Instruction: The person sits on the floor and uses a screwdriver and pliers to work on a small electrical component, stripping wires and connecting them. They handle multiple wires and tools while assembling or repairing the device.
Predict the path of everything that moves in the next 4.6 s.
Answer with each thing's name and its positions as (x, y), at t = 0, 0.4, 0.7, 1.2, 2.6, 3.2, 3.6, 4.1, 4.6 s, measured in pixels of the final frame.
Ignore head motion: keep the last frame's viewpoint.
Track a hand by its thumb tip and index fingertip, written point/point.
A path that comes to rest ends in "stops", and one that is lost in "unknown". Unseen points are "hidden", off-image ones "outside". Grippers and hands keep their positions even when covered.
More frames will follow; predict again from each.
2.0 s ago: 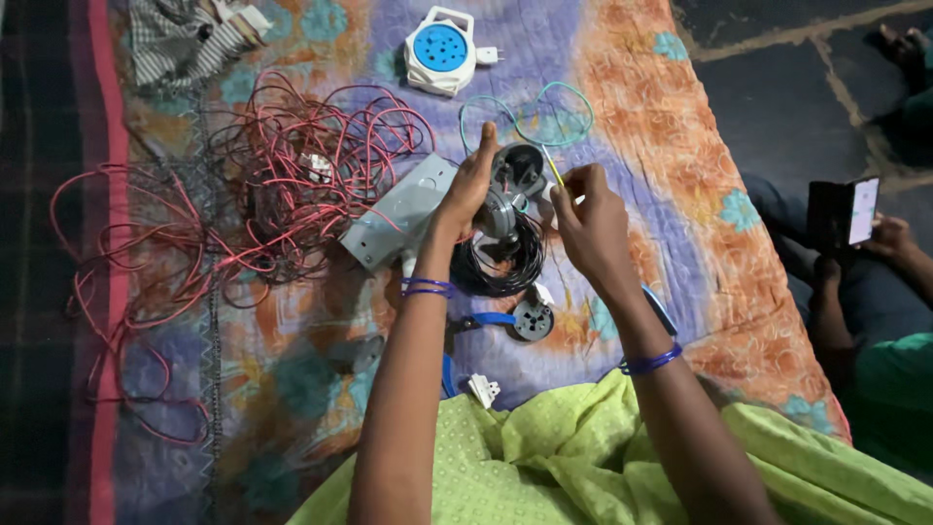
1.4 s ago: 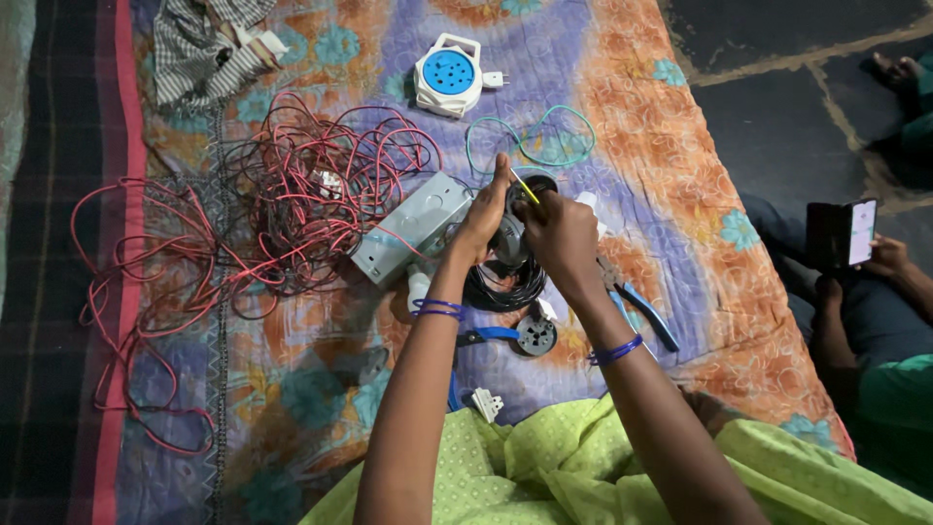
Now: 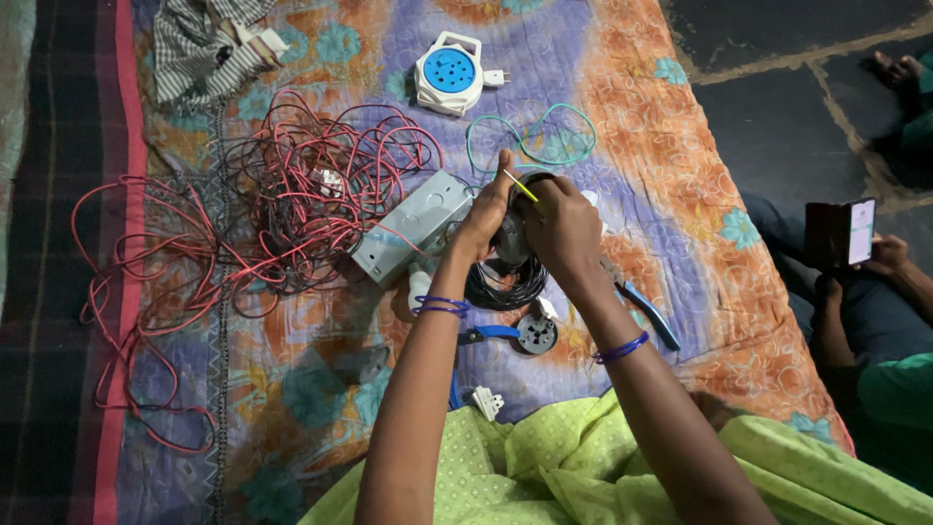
yellow screwdriver: (525, 190) (528, 189) (529, 187) (530, 188) (536, 181) (533, 178) (539, 177) (675, 172) (638, 178)
dark round socket disc: (510, 238) (512, 240) (512, 240) (512, 239) (513, 241) (512, 238) (512, 239) (507, 226) (502, 215)
left hand: (502, 156)/(525, 184) (505, 157)/(521, 176) (507, 161)/(514, 158) (508, 162)/(511, 154) (503, 154)/(523, 195) (501, 157)/(528, 180) (499, 157)/(526, 190) (479, 154)/(493, 170) (496, 160)/(509, 197)
right hand: (521, 202)/(529, 190) (525, 203)/(530, 189) (528, 201)/(534, 189) (526, 203)/(532, 191) (531, 199)/(537, 182) (528, 197)/(535, 180) (530, 194)/(537, 184) (639, 187)/(651, 178) (612, 191)/(624, 185)

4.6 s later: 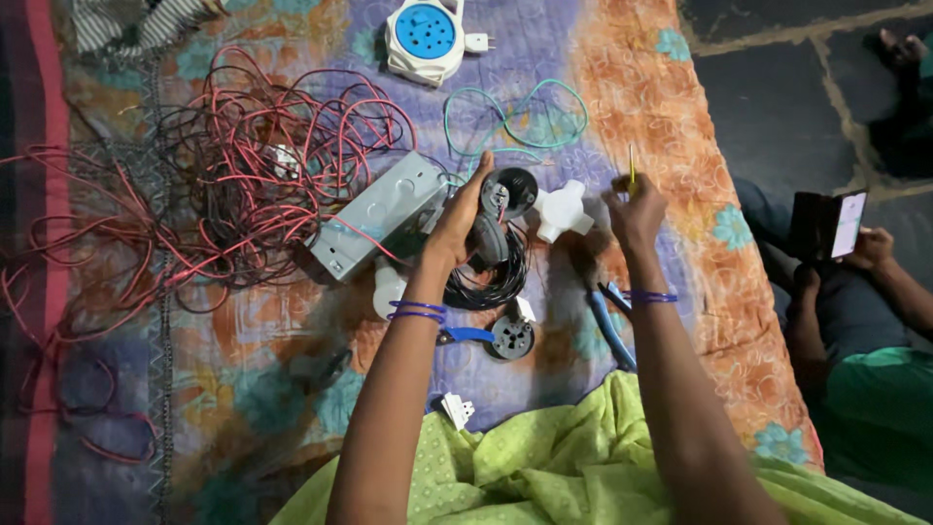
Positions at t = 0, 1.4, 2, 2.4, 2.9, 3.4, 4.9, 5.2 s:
yellow screwdriver: (631, 178) (525, 212) (511, 217) (515, 219) (523, 211) (530, 212) (554, 207) (557, 199)
grey bulb holder shell: (509, 191) (401, 160) (411, 173) (411, 176) (393, 162) stops
dark round socket disc: (491, 238) (439, 281) (439, 281) (439, 281) (439, 281) hidden hidden hidden
left hand: (484, 157)/(497, 196) (409, 146)/(413, 162) (417, 152)/(413, 162) (418, 170)/(399, 155) (475, 176)/(472, 183) (495, 182)/(496, 187) (509, 154)/(514, 159) (525, 160)/(528, 167)
right hand: (603, 190)/(616, 184) (500, 206)/(500, 221) (490, 212)/(481, 219) (484, 214)/(480, 212) (490, 201)/(485, 204) (490, 201)/(490, 202) (516, 191)/(511, 187) (523, 188)/(519, 187)

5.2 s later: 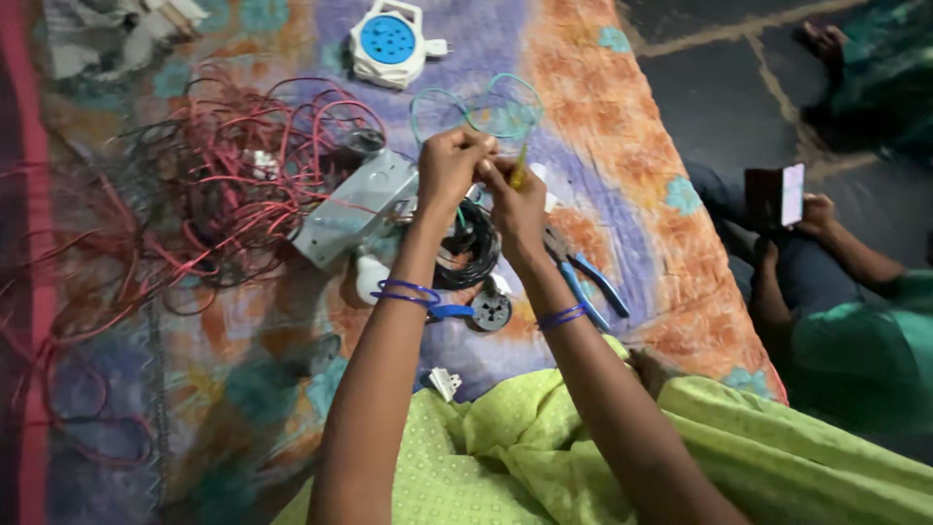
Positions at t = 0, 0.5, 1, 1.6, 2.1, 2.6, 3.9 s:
yellow screwdriver: (519, 169) (623, 204) (619, 226) stops
blue-handled pliers: (577, 273) (577, 273) (568, 267) (568, 267) (588, 255) (577, 160) (507, 169)
left hand: (488, 138)/(492, 146) (478, 135)/(488, 134) (478, 136)/(484, 136) (464, 135)/(468, 125) (453, 120)/(454, 113) (445, 111)/(451, 111) (450, 105)/(451, 99)
right hand: (489, 165)/(486, 166) (615, 221)/(626, 203) (547, 279)/(578, 248) (559, 286)/(574, 275) (580, 260)/(592, 266) (572, 206)/(570, 197) (528, 221)/(530, 206)

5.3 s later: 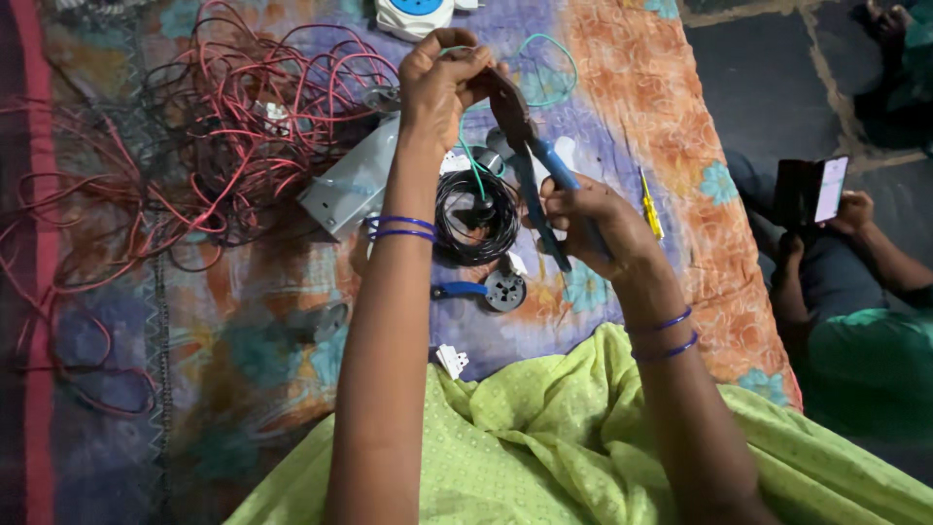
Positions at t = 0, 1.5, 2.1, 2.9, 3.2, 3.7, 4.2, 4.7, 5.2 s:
blue-handled pliers: (532, 157) (537, 134) (523, 138) (521, 162) (532, 137) (539, 121) (536, 120) (514, 145) (518, 135)
left hand: (482, 55)/(474, 41) (475, 47)/(470, 34) (477, 42)/(473, 30) (443, 16)/(438, 3) (459, 24)/(459, 15) (478, 37)/(479, 27) (479, 34)/(482, 23) (470, 25)/(472, 8) (476, 26)/(476, 7)
right hand: (556, 201)/(545, 195) (551, 195)/(553, 178) (537, 205)/(538, 190) (530, 226)/(529, 209) (538, 210)/(547, 186) (552, 188)/(553, 174) (556, 185)/(556, 167) (532, 202)/(532, 191) (526, 207)/(522, 194)

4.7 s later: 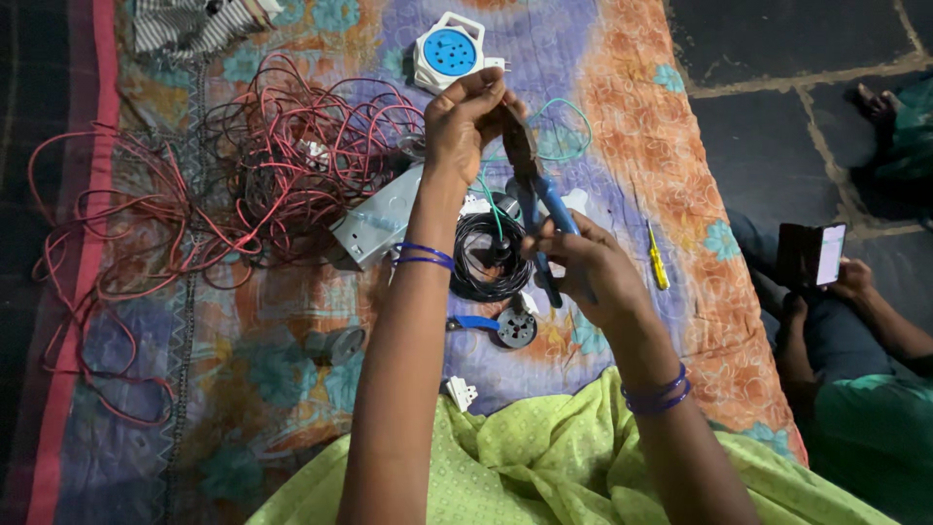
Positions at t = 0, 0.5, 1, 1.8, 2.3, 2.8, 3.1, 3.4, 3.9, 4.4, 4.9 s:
blue-handled pliers: (534, 190) (533, 182) (527, 206) (544, 165) (540, 173) (620, 234) (641, 250) (611, 262) (599, 270) stops
dark round socket disc: hidden hidden hidden hidden hidden hidden hidden hidden hidden (497, 263) (637, 222)
left hand: (498, 88)/(501, 74) (503, 89)/(503, 74) (450, 68)/(453, 62) (493, 89)/(496, 83) (498, 93)/(502, 84) (443, 67)/(448, 63) (467, 84)/(476, 74) (474, 82)/(476, 88) (525, 115)/(520, 122) (513, 162)/(510, 175) (486, 199)/(484, 205)
right hand: (548, 242)/(547, 232) (542, 246)/(538, 235) (535, 271)/(544, 248) (557, 235)/(562, 217) (561, 242)/(567, 221) (650, 280)/(648, 267) (636, 278)/(653, 277) (589, 290)/(608, 291) (500, 234)/(527, 188) (507, 190)/(503, 172) (622, 191)/(623, 191)

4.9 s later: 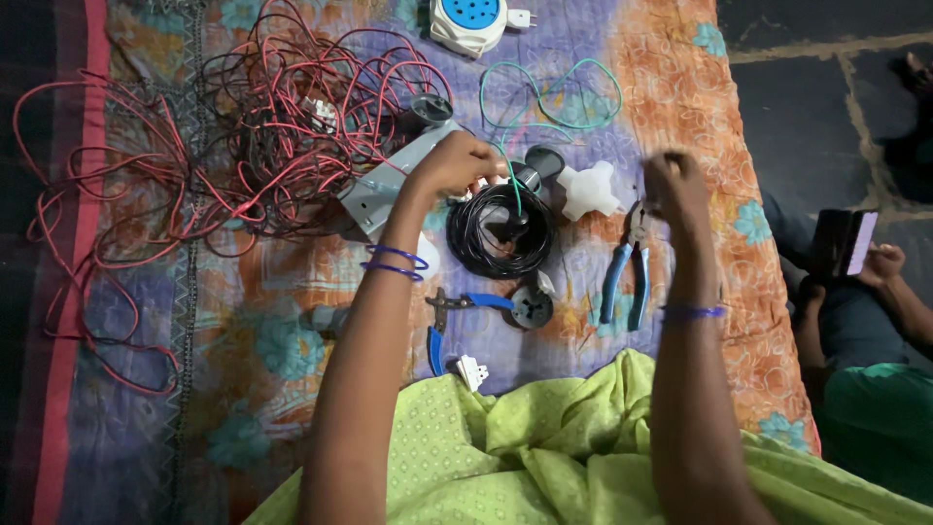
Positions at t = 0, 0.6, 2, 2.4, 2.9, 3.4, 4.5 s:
dark round socket disc: (663, 197) (654, 260) stops
grey angled holder with black rim: (539, 165) (539, 165) (546, 137) (544, 158) stops
left hand: (501, 168)/(499, 175) (479, 137)/(480, 151) (519, 210)/(512, 184) (517, 195)/(504, 171) (516, 178)/(510, 151) (521, 170)/(517, 144) (517, 128)/(526, 134)
right hand: (648, 163)/(649, 162) (556, 211)/(574, 184) (571, 116)/(555, 124) (544, 156)/(531, 163) (534, 161)/(532, 162) (542, 155)/(540, 157) (481, 175)/(478, 180)

